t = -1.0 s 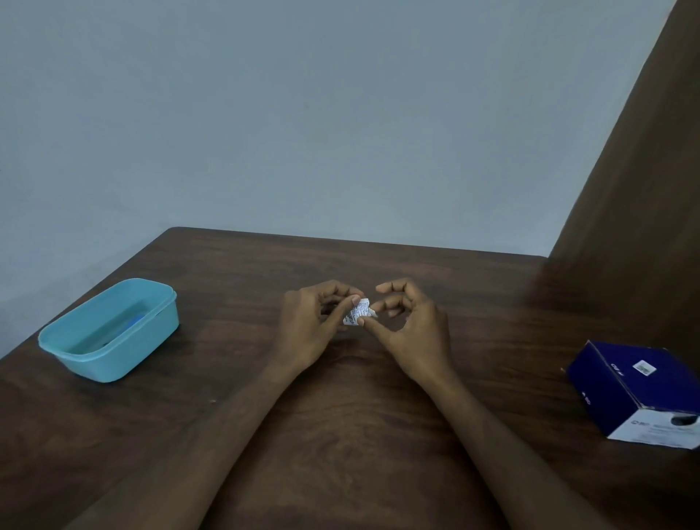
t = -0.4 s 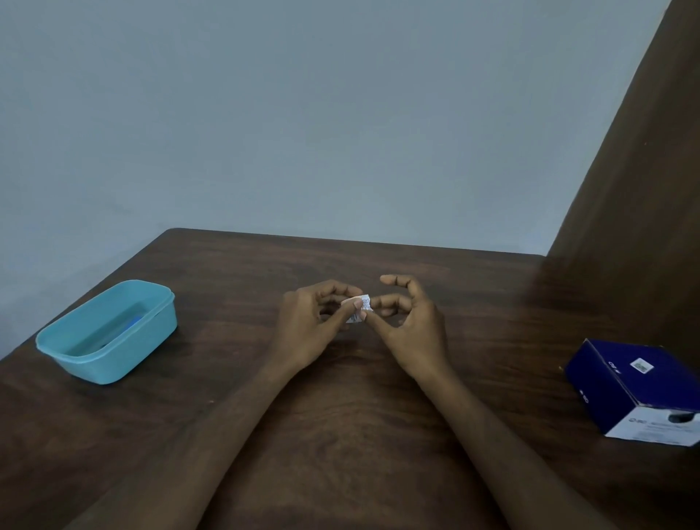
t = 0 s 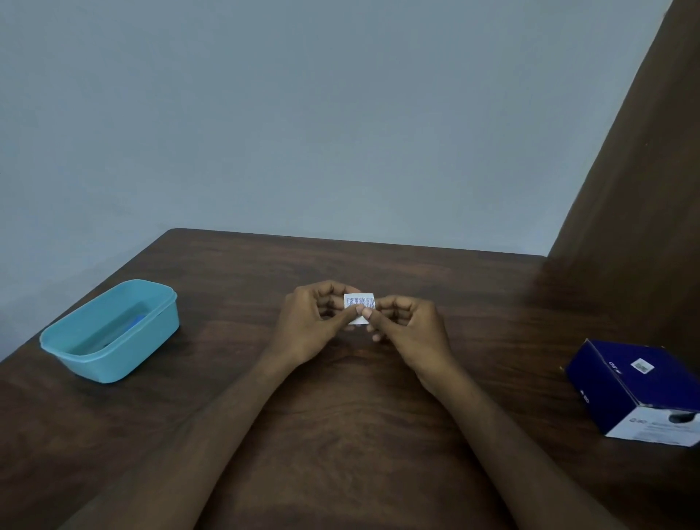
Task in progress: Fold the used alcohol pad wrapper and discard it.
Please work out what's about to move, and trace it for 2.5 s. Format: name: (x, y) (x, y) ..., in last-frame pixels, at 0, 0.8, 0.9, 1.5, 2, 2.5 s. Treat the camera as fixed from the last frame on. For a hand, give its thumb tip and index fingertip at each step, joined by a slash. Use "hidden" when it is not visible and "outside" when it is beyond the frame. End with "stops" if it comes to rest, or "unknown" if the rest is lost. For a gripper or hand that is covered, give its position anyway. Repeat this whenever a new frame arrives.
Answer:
white alcohol pad wrapper: (359, 306) (371, 306) (371, 307) (365, 309) (366, 322) (396, 355)
left hand: (361, 308)/(357, 295) (364, 311)/(351, 296) (364, 312)/(354, 296) (365, 309)/(361, 296) (356, 327)/(360, 311) (370, 354)/(359, 335)
right hand: (364, 309)/(367, 309) (374, 303)/(385, 283) (377, 300)/(384, 287) (369, 309)/(367, 313) (373, 320)/(366, 312) (398, 357)/(403, 357)

